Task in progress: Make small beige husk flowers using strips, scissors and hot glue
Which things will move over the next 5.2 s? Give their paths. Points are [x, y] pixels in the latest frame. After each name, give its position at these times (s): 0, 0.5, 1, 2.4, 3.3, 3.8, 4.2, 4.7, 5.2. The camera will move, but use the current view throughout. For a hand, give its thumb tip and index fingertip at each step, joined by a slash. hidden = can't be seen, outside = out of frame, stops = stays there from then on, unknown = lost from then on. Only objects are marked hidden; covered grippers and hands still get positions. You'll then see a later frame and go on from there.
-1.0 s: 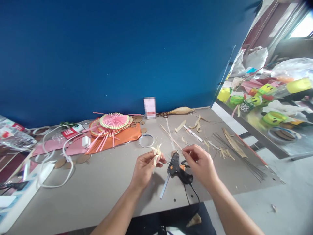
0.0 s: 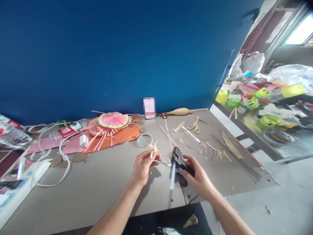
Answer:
beige husk flower: [155, 151] [158, 153] [158, 155] stops
black hot glue gun: [179, 161] [183, 162] [184, 162] [184, 165] [185, 166] [185, 165] [186, 165] stops
left hand: [157, 153]/[159, 154] [159, 156]/[161, 161] stops
right hand: [184, 171]/[183, 158] [188, 176]/[187, 184] [189, 174]/[191, 186] [189, 178]/[191, 185] [189, 179]/[193, 187] [189, 179]/[193, 187] [189, 178]/[191, 186] stops

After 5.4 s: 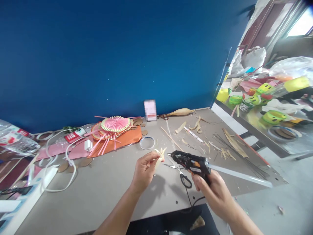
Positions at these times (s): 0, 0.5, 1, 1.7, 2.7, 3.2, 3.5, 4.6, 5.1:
beige husk flower: [161, 155] [159, 154] [162, 155] [166, 158] [169, 162] [172, 164] [172, 166] [162, 149] [164, 151]
black hot glue gun: [191, 163] [180, 168] [175, 168] stops
left hand: [160, 159]/[164, 161] [159, 157]/[162, 158] [164, 158]/[167, 160] [165, 162]/[167, 167] [165, 165]/[171, 167] [166, 167]/[171, 168] [166, 168]/[172, 170] [165, 158]/[167, 158] [168, 157]/[169, 158]
right hand: [196, 177]/[198, 186] [190, 177]/[185, 162] [177, 168]/[177, 164] [170, 163]/[170, 160] [170, 164]/[171, 163] [171, 166]/[172, 165] [171, 169]/[172, 167] [168, 159]/[167, 163] [169, 156]/[167, 159]

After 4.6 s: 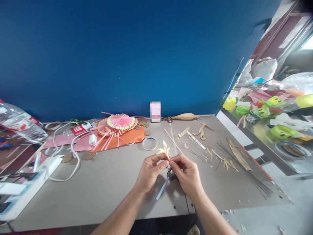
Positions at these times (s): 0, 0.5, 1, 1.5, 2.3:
beige husk flower: [165, 151] [168, 154] [170, 155] stops
left hand: [168, 161]/[170, 162] [172, 161]/[172, 162] [174, 158]/[175, 159] [173, 158]/[176, 162] [172, 160]/[174, 163]

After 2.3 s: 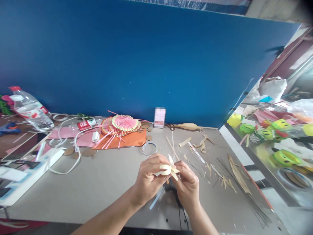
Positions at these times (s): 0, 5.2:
black hot glue gun: [170, 185] [163, 182]
left hand: [172, 173]/[174, 177] outside
right hand: [171, 172]/[168, 174] [168, 196]/[169, 191]

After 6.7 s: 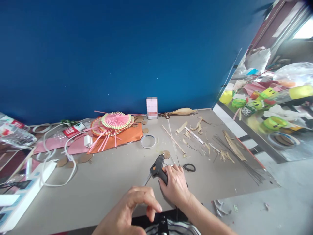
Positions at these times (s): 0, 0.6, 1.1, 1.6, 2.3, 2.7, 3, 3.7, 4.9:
black hot glue gun: [158, 169] [158, 169] [168, 176] stops
black-handled scissors: [182, 167] [182, 167] [182, 167] [197, 171] [200, 170] stops
thin beige husk strip: [190, 146] [190, 146] [190, 146] [190, 146] hidden hidden hidden [192, 146] [193, 155]
left hand: outside/[161, 214] [147, 148]/[149, 142] [153, 153]/[155, 146] [152, 155]/[153, 150] [162, 166]/[164, 160] [166, 168]/[168, 164] [166, 170]/[168, 166] [166, 171]/[170, 169] [168, 174]/[171, 175]
right hand: [163, 178]/[164, 174] [162, 180]/[164, 175] [169, 175]/[172, 170] [202, 178]/[203, 176] [187, 142]/[185, 145] [191, 154]/[188, 155] [190, 156]/[188, 156] [198, 147]/[197, 149] [199, 158]/[197, 159]

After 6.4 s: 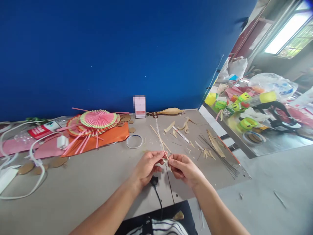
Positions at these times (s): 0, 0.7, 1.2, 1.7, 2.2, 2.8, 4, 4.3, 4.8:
black-handled scissors: hidden [187, 170] [188, 168] [181, 177] [181, 174] [178, 175] [178, 177] [179, 178] [199, 166]
thin beige husk strip: [163, 148] [157, 151] [158, 153] [159, 165] [154, 168] [155, 157] [157, 159] [157, 159] [149, 152]
left hand: [164, 153]/[167, 155] [158, 153]/[158, 156] [159, 157]/[157, 158] [158, 167]/[155, 168] [156, 160]/[156, 161] [158, 150]/[156, 153] [162, 152]/[158, 155] [160, 152]/[158, 156] [148, 146]/[149, 148]
right hand: [170, 159]/[171, 165] [196, 177]/[195, 173] [191, 176]/[193, 174] [184, 185]/[185, 185] [183, 183]/[185, 183] [180, 183]/[185, 180] [181, 187]/[190, 179] [183, 187]/[190, 180] [201, 171]/[207, 173]

